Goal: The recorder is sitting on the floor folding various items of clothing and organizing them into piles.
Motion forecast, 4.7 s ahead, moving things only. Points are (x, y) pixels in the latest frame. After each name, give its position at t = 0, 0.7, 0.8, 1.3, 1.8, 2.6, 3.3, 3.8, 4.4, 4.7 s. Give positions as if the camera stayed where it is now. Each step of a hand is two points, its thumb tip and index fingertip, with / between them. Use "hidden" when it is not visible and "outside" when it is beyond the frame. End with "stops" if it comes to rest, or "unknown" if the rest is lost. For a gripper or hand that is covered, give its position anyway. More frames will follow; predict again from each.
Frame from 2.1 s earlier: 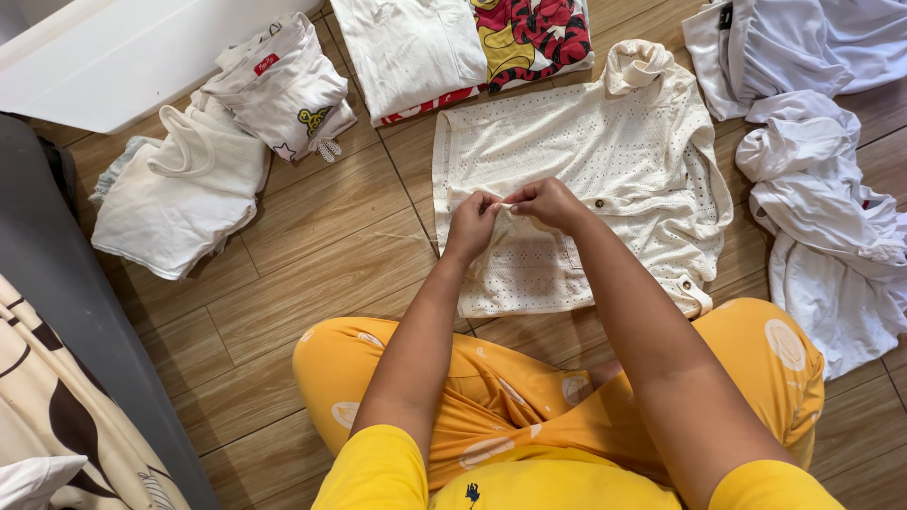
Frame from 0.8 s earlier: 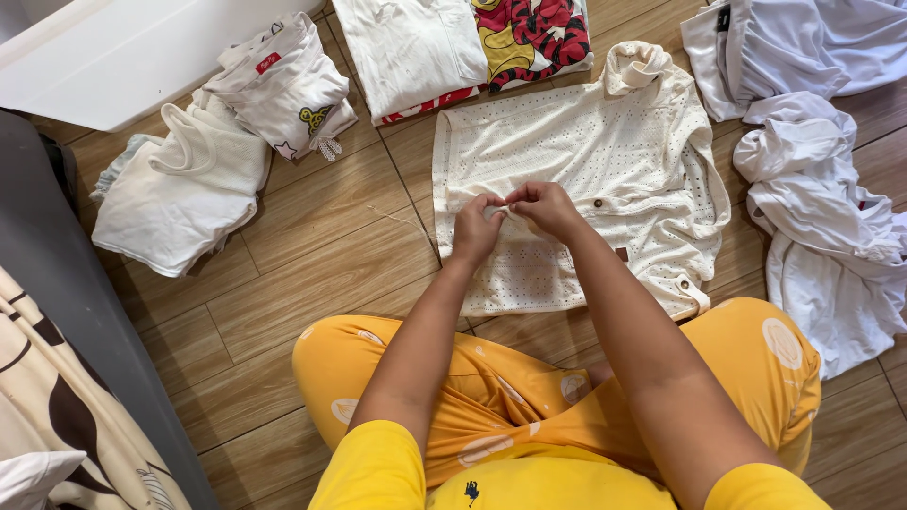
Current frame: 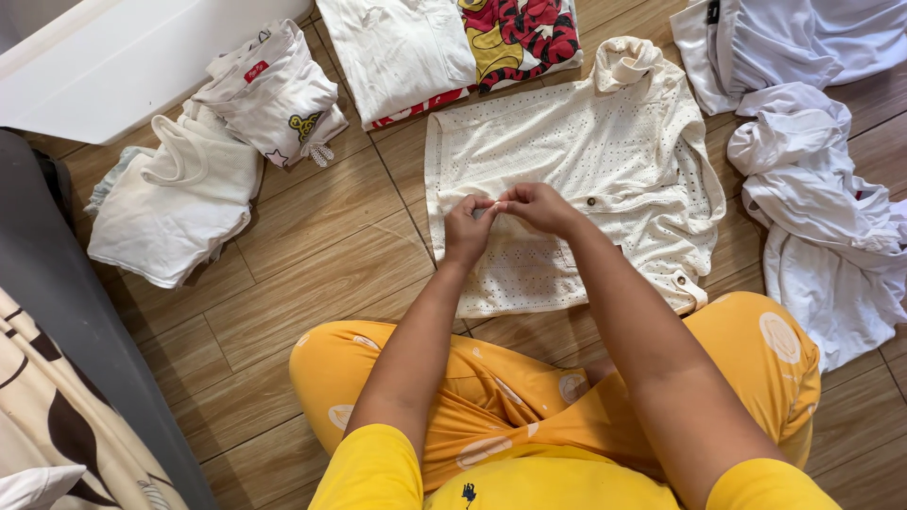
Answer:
cream eyelet button-up shirt: (575, 193) (575, 192) (572, 191) (587, 195) (539, 226) (542, 231) (548, 214) (534, 222) (528, 212) (534, 206)
left hand: (499, 207)/(493, 205) (500, 207)/(493, 205) (500, 207)/(497, 203) (500, 206)/(492, 186) (435, 257)/(412, 215) (418, 182)/(402, 167) (439, 173)/(406, 180) (406, 183)/(391, 196) (398, 119)/(388, 118) (387, 143)/(389, 132)
right hand: (501, 203)/(502, 208) (503, 205)/(501, 204) (503, 201)/(502, 204) (564, 192)/(554, 189) (644, 222)/(656, 208) (682, 159)/(701, 154) (665, 150)/(680, 147) (651, 180)/(664, 176) (616, 104)/(630, 97) (662, 102)/(675, 90)

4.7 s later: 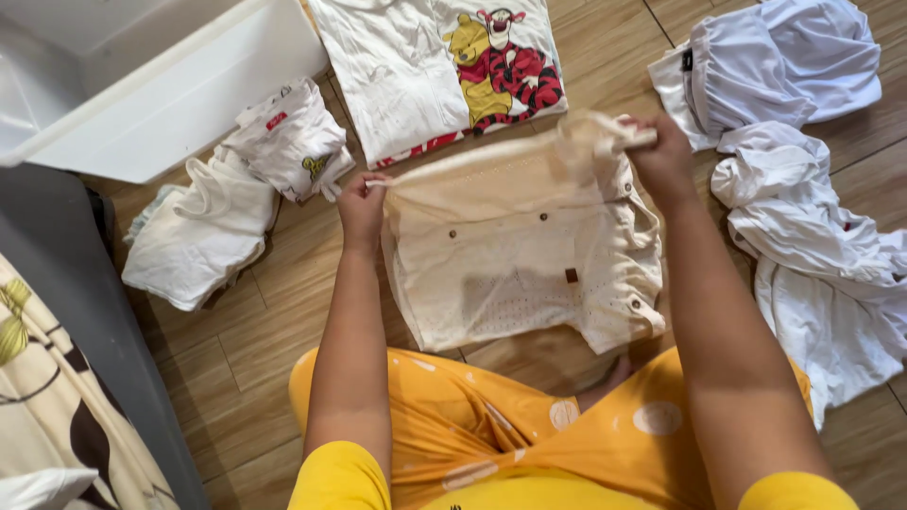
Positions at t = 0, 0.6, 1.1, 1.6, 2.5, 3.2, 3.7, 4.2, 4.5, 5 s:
cream eyelet button-up shirt: (513, 238) (518, 259) (517, 263) (517, 277) (518, 274) (513, 275) (515, 250) (508, 234) (506, 237) (513, 264)
left hand: (380, 185)/(382, 176) (400, 251)/(401, 242) (416, 250)/(413, 238) (554, 225)/(525, 188) (500, 237)/(492, 212) (403, 266)/(376, 253) (395, 254)/(402, 203) (435, 313)/(432, 292) (425, 299)/(429, 293) (403, 315)/(403, 309)
right hand: (620, 143)/(630, 132) (604, 191)/(612, 195) (596, 191)/(607, 183) (576, 203)/(564, 192) (541, 231)/(545, 199) (518, 256)/(528, 225) (538, 223)/(551, 188) (606, 281)/(625, 281) (591, 299)/(607, 289) (632, 275)/(640, 261)

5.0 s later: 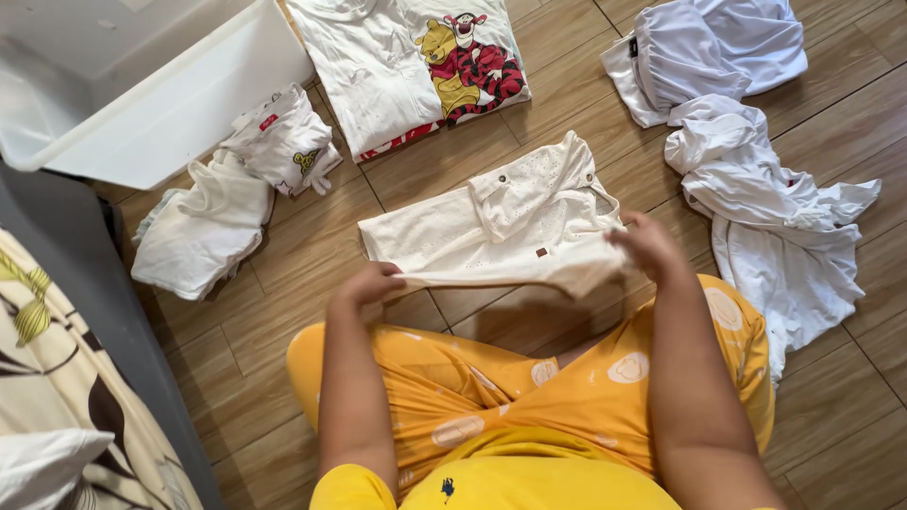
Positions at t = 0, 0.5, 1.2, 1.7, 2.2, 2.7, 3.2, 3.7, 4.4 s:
cream eyelet button-up shirt: (499, 234) (488, 209) (486, 207) (487, 206) (470, 219) (514, 215) (513, 209) (466, 204) (228, 111)
left hand: (402, 286)/(403, 282) (397, 239)/(389, 243) (533, 204)/(525, 191) (424, 231)/(385, 233) (375, 232)/(358, 229) (516, 222)/(509, 196) (498, 223)/(471, 207) (438, 214)/(429, 212) (276, 145)/(278, 127)
right hand: (606, 235)/(614, 224) (597, 140)/(587, 146) (564, 183)/(567, 144) (566, 195)/(567, 164) (513, 233)/(519, 199) (555, 201)/(546, 198) (533, 228)/(536, 204) (531, 234)/(536, 223) (440, 241)/(444, 214)

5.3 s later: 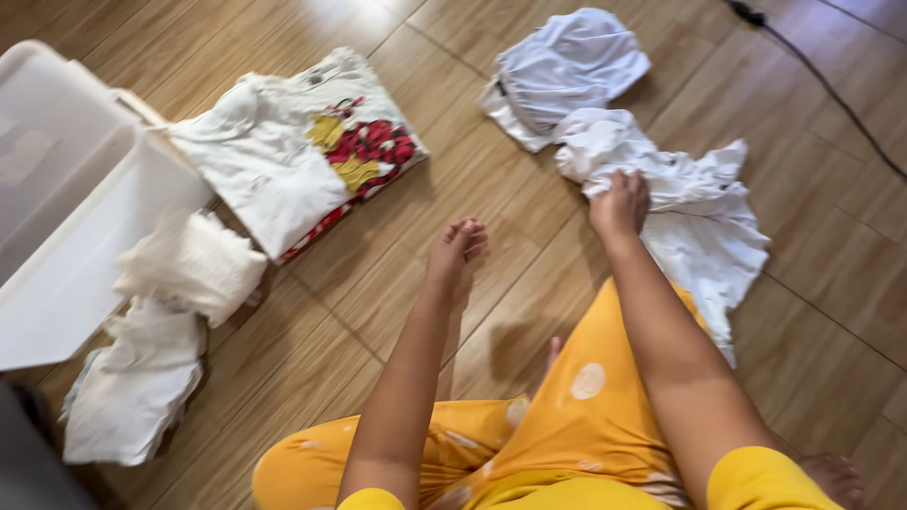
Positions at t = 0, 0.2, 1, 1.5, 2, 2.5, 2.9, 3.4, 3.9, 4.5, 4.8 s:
white T-shirt with small black logo: (687, 220) (692, 230) (430, 335) (419, 260) (432, 280) (399, 302) (437, 293) (391, 322) (478, 270) (439, 300) (444, 329)
left hand: (462, 225)/(469, 222) (497, 244)/(499, 240) (305, 285)/(301, 295) (259, 279)/(263, 271) (424, 309)/(425, 306) (455, 289)/(454, 287) (356, 329)/(355, 326) (425, 264)/(440, 259) (399, 249)/(399, 223) (372, 269)/(386, 241) (346, 276)/(370, 248)
right hand: (594, 202)/(615, 173) (614, 191)/(622, 183) (494, 293)/(497, 274) (572, 121)/(575, 119) (535, 243)/(512, 231) (474, 284)/(474, 282) (567, 202)/(555, 199) (447, 308)/(430, 311) (441, 302)/(437, 286) (432, 309)/(438, 305) (425, 333)/(422, 342)

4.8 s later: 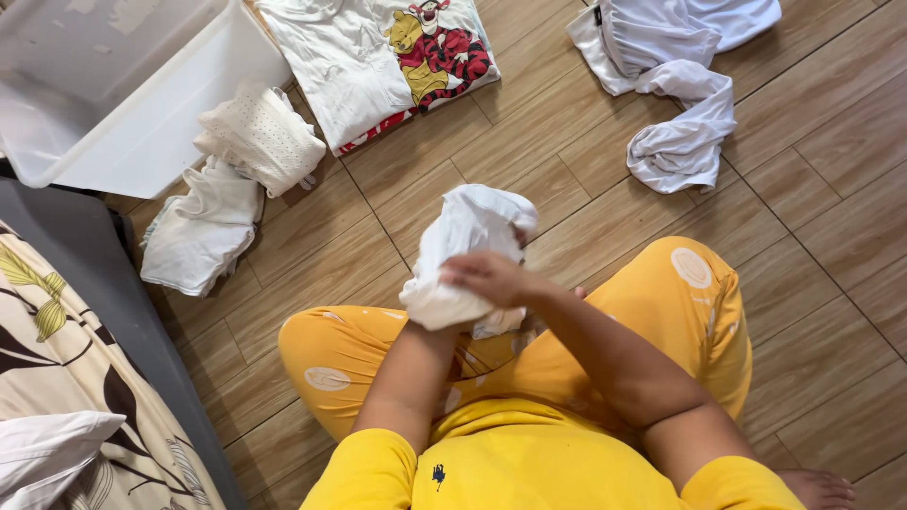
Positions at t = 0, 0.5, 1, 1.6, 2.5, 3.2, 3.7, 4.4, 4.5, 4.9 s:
white T-shirt with small black logo: (468, 255) (509, 204) (501, 203) (511, 203) (496, 171) (515, 201) (510, 211) (488, 191) (486, 193) (478, 194)
left hand: (393, 190)/(422, 169) (310, 210)/(360, 183) (426, 208)/(430, 213) (300, 201)/(326, 175) (431, 212)/(444, 204) (469, 226)/(477, 226) (494, 266)/(496, 252) (370, 233)/(411, 218) (355, 238)/(410, 209) (348, 213)/(368, 201)
right hand: (454, 265)/(450, 274) (690, 148)/(662, 136) (581, 229)/(596, 239) (724, 163)/(686, 139) (563, 181)/(553, 184) (525, 225)/(517, 216) (524, 209)/(513, 190) (554, 199)/(564, 190) (543, 207)/(559, 194) (609, 153)/(590, 146)

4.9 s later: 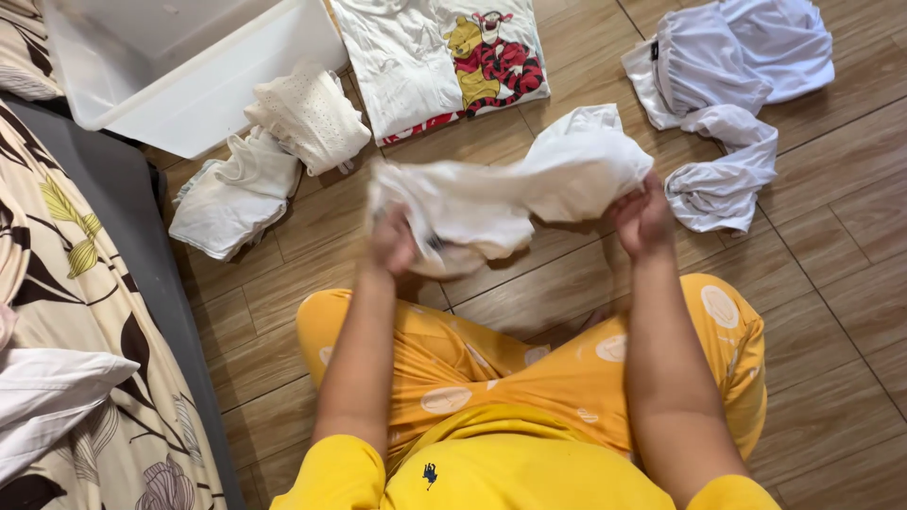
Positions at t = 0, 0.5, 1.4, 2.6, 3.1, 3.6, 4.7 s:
white T-shirt with small black logo: (510, 191) (525, 197) (516, 213) (513, 233) (556, 221) (518, 202) (519, 177)
left hand: (382, 190)/(402, 182) (363, 186)/(414, 174) (348, 216)/(366, 199) (398, 216)/(387, 210) (361, 210)/(363, 212) (342, 119)/(351, 123) (384, 242)/(376, 238)
right hand: (642, 171)/(624, 162) (681, 171)/(639, 161) (677, 180)/(653, 178) (616, 217)/(641, 193) (749, 178)/(754, 154) (689, 98)/(684, 96) (691, 236)/(696, 227)

